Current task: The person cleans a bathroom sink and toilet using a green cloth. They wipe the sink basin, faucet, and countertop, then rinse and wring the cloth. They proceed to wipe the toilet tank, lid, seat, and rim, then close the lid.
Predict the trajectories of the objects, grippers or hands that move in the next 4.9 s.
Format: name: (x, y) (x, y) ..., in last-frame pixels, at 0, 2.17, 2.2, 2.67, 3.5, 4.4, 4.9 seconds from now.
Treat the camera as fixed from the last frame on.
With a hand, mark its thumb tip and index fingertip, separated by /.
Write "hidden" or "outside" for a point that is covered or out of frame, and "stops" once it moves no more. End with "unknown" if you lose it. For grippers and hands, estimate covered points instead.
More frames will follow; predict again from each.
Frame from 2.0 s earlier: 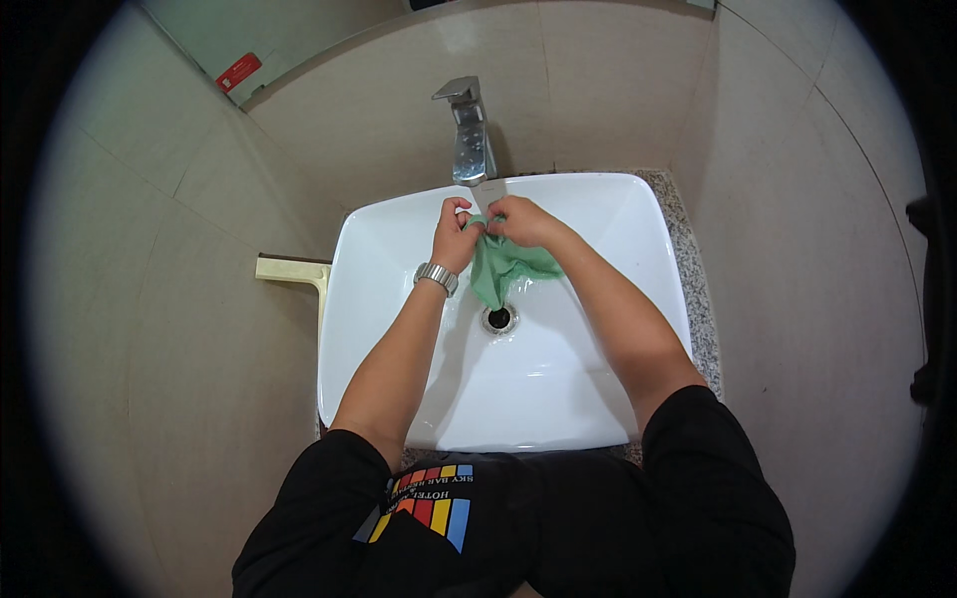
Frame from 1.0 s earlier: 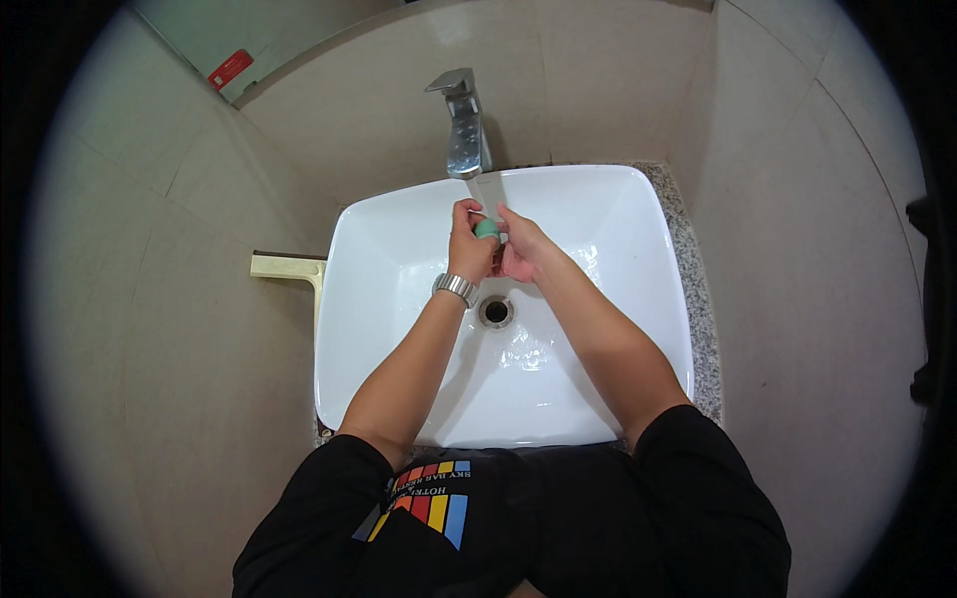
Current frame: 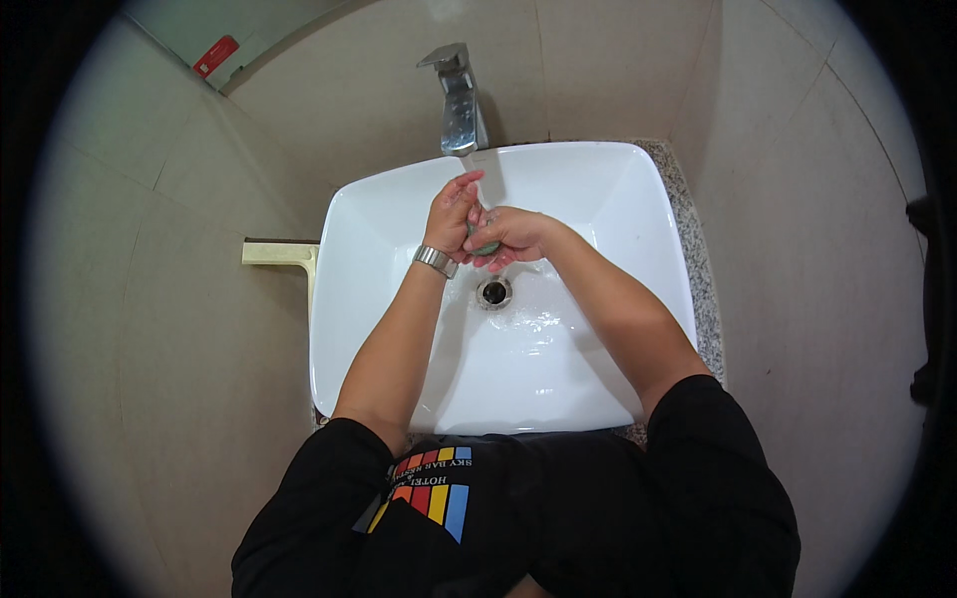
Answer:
green cloth: (484, 242) (804, 323) (800, 326) (792, 367) (771, 359) (679, 231) (646, 154)
left hand: (472, 183)/(482, 179) (471, 216)/(454, 172) (468, 246)/(453, 203) (418, 362)/(413, 338) (426, 365)/(421, 353) (424, 379)/(420, 369) (425, 388)/(418, 378)
right hand: (465, 244)/(465, 239) (808, 318)/(812, 302) (817, 324)/(822, 307) (821, 354)/(823, 345) (829, 345)/(832, 333) (649, 248)/(648, 218) (625, 169)/(627, 144)

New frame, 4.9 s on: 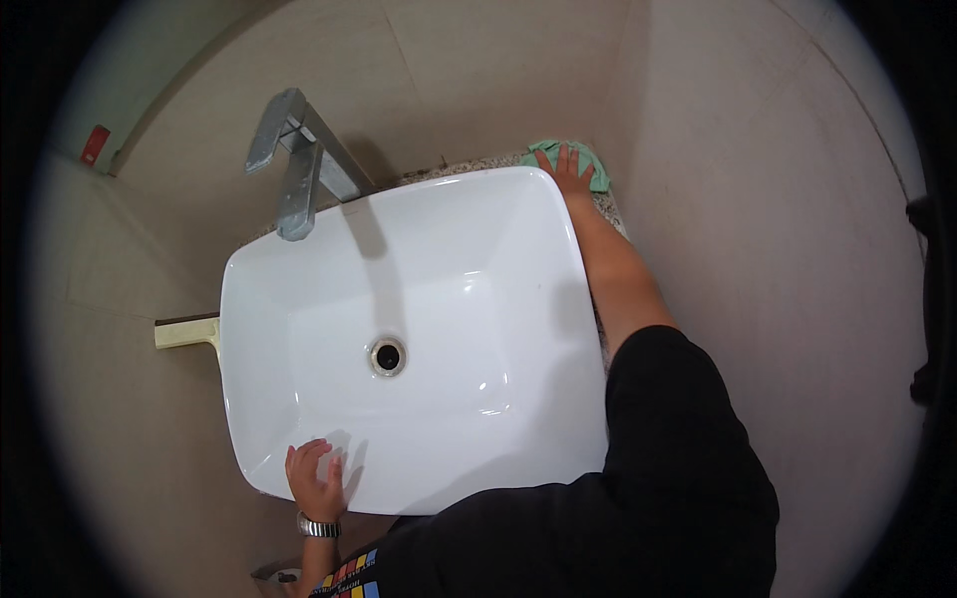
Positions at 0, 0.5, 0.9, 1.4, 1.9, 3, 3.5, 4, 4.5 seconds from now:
green cloth: (568, 161) (637, 356) (613, 246) (584, 161) (637, 322) (396, 482) (337, 481) (279, 422) (277, 415)
cream squeegee with brown grip: (202, 332) (202, 332) (202, 332) (202, 332) (202, 332) (202, 332) (239, 370) (214, 384) (219, 385)
pink scrub brush: (278, 498) (278, 498) (278, 498) (278, 498) (278, 498) (278, 498) (285, 481) (254, 492) (259, 488)
left hand: (336, 458)/(328, 449) (333, 453)/(333, 446) (333, 455)/(332, 448) (334, 458)/(331, 450) (339, 444)/(331, 433) (292, 465)/(255, 459) (280, 445)/(269, 437) (251, 458)/(239, 447) (252, 458)/(238, 445)
right hand: (544, 181)/(546, 152) (609, 373)/(616, 344) (590, 264)/(593, 232) (552, 184)/(570, 151) (593, 355)/(606, 319) (415, 505)/(387, 475) (355, 499)/(331, 467) (298, 474)/(281, 445) (295, 462)/(277, 443)

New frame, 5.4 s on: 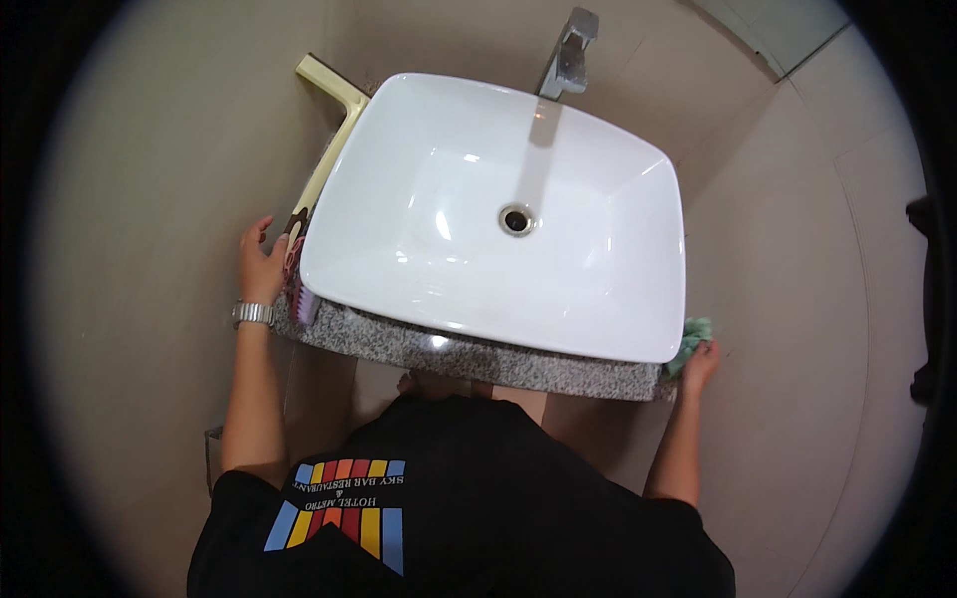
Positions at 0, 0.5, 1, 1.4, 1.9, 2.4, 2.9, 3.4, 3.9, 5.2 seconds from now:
green cloth: (689, 342) (644, 220) (491, 106) (376, 177) (554, 211) (418, 245) (631, 263) (443, 177) (463, 299) (500, 100)
left hand: (284, 240)/(270, 219) (344, 239)/(328, 212) (355, 250)/(337, 226) (354, 242)/(334, 216) (355, 238)/(341, 217) (355, 232)/(341, 215) (354, 236)/(342, 227) stops
right hand: (699, 341)/(702, 335) (626, 245)/(644, 213) (452, 113)/(480, 86) (353, 204)/(364, 164) (530, 229)/(540, 199) (404, 274)/(406, 247) (612, 294)/(615, 262) (416, 200)/(426, 166) (481, 324)/(465, 301) (463, 121)/(470, 94)

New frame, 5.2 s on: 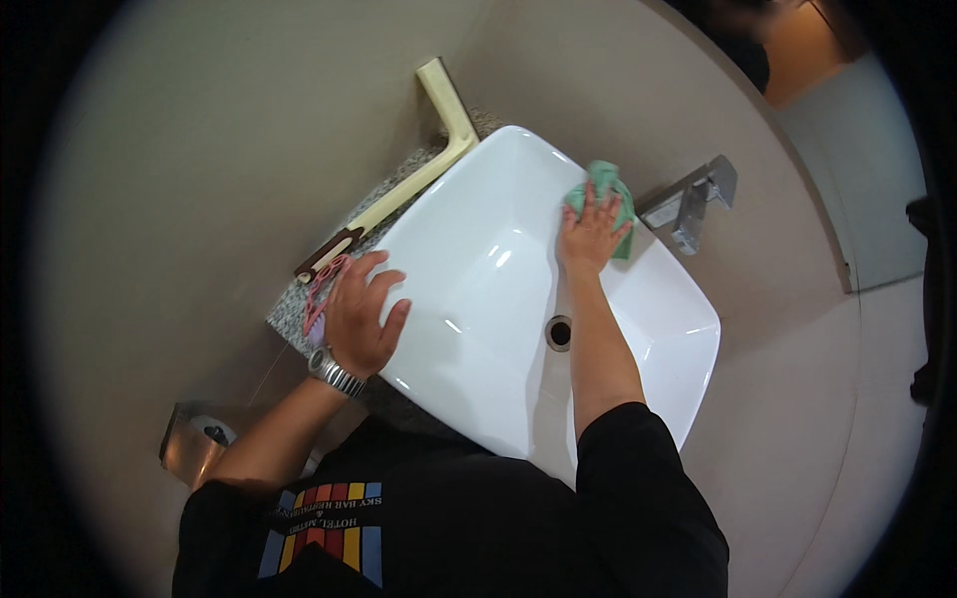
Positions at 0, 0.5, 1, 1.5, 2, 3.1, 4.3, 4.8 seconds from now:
green cloth: (603, 202) (419, 268) (528, 259) (511, 415) (656, 383) (601, 253) (610, 285) (597, 264)
left hand: (406, 300)/(398, 276) (399, 302)/(384, 260) (407, 298)/(399, 260) (400, 291)/(396, 256) (446, 285)/(440, 268) (705, 173)/(706, 171) (597, 260)/(601, 218) (606, 265)/(615, 232)
right hand: (557, 205)/(577, 181) (386, 310)/(390, 261) (478, 274)/(497, 239) (499, 447)/(490, 410) (620, 393)/(635, 368) (606, 238)/(607, 231) (635, 249)/(629, 245) (629, 266)/(615, 269)

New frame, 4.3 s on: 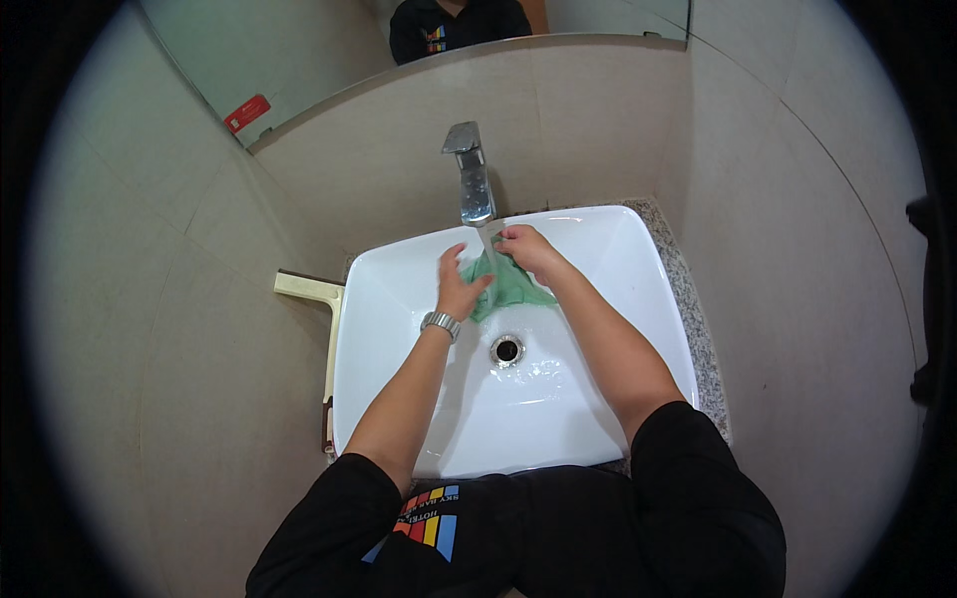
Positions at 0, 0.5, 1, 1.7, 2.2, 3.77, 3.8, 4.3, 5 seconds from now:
green cloth: (507, 284) (487, 279) (480, 267) (482, 288) (488, 271) (444, 342) (440, 351) (433, 400) (465, 262)
chrome faucet lever: (461, 138) (461, 138) (461, 138) (461, 138) (461, 138) (461, 138) (461, 138) (442, 158) hidden
left hand: (487, 276)/(460, 249) (490, 275)/(476, 247) (464, 240)/(476, 240) (482, 251)/(485, 245) (490, 246)/(486, 236) (418, 302)/(417, 298) (416, 313)/(410, 306) (419, 376)/(393, 349) (435, 484)/(394, 475)
right hand: (494, 244)/(490, 244) (509, 256)/(510, 266) (480, 243)/(472, 252) (482, 310)/(482, 306) (484, 292)/(480, 279) (443, 321)/(446, 279) (436, 301)/(438, 255) (451, 219)/(437, 185) (462, 203)/(449, 172)

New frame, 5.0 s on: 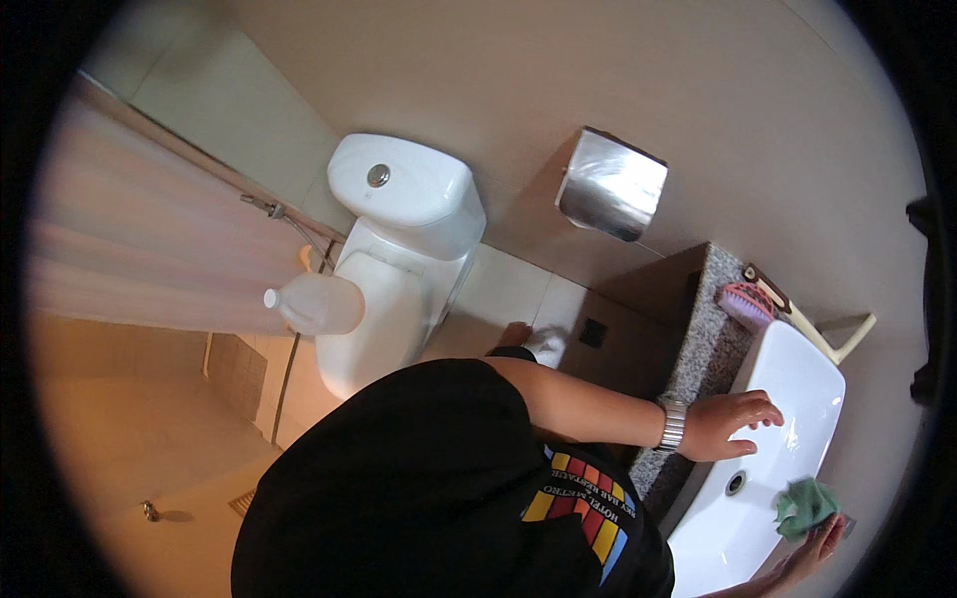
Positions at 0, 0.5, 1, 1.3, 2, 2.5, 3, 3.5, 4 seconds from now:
green cloth: (804, 507) (844, 467) (851, 459) (839, 505) (737, 570) outside outside outside (542, 595)
translucent plastic jug: (318, 305) (318, 305) (318, 305) (333, 303) (635, 385) hidden outside outside outside
left hand: (745, 458)/(773, 428) (379, 335)/(369, 340) (313, 318)/(312, 326) (322, 299)/(328, 304) (619, 387)/(607, 386) unknown
right hand: (832, 539)/(844, 531) (869, 480)/(886, 478) (865, 485)/(886, 494) (852, 549)/(857, 541) (770, 588)/(776, 579) unknown

